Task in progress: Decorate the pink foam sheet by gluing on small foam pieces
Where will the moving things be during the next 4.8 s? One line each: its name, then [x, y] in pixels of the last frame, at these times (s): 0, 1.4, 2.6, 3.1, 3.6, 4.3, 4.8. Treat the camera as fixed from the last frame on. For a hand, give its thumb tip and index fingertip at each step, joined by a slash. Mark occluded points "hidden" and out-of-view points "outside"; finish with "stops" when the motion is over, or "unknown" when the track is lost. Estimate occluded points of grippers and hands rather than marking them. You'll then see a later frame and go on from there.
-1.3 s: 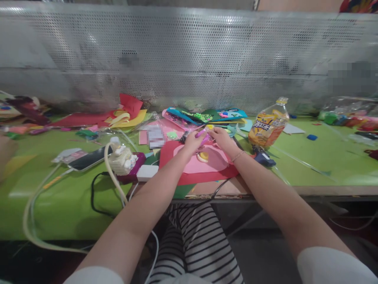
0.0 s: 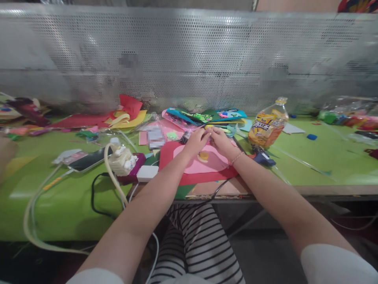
left hand: [210, 134]/[208, 138] [206, 134]/[207, 139] [203, 128]/[203, 135] [201, 126]/[201, 134] [198, 124]/[199, 134] [199, 128]/[200, 136] [201, 127]/[200, 136]
right hand: [206, 129]/[211, 136] [209, 134]/[210, 139] [204, 131]/[210, 138] [204, 132]/[210, 138] [205, 136]/[201, 135] [202, 141]/[204, 143] [203, 141]/[203, 141]

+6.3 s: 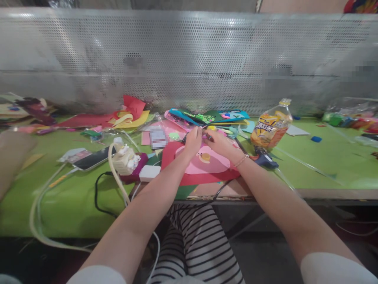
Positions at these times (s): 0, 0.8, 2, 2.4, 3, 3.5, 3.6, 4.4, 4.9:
right hand: [205, 140]/[199, 136] [205, 141]/[202, 143] [204, 139]/[208, 144] [208, 136]/[207, 140] [208, 135]/[209, 141] [209, 136]/[207, 139] [209, 136]/[207, 139] [209, 135]/[210, 139] [206, 136]/[211, 140]

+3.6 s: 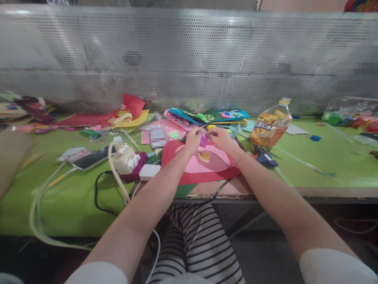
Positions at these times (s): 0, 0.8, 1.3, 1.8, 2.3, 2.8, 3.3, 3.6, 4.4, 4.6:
small clear plastic bag with purple contents: [203, 140] [204, 140] [204, 143] [204, 142] [203, 142] [202, 141] [203, 143] [204, 143] [206, 134] [205, 129]
left hand: [202, 130]/[204, 134] [203, 130]/[205, 134] [204, 130]/[205, 135] [201, 128]/[201, 135] [202, 126]/[201, 135] [202, 126]/[203, 136] [204, 129]/[204, 134] [204, 128]/[205, 134] [196, 125]/[198, 129] [194, 128]/[195, 130]
right hand: [209, 136]/[206, 139] [209, 135]/[210, 139] [206, 135]/[211, 139] [206, 133]/[212, 139] [207, 133]/[214, 139] [206, 132]/[212, 139] [205, 134]/[212, 140] [206, 135]/[212, 139] [212, 129]/[216, 134] [213, 132]/[212, 131]

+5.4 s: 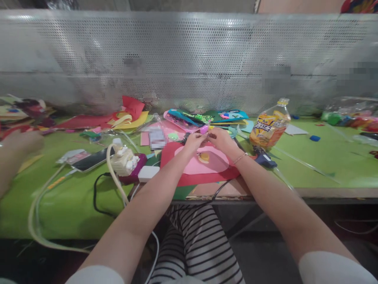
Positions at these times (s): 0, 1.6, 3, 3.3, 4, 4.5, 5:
left hand: [210, 133]/[208, 140] [203, 133]/[202, 132] unknown
right hand: [207, 138]/[208, 140] [207, 133]/[203, 134] stops

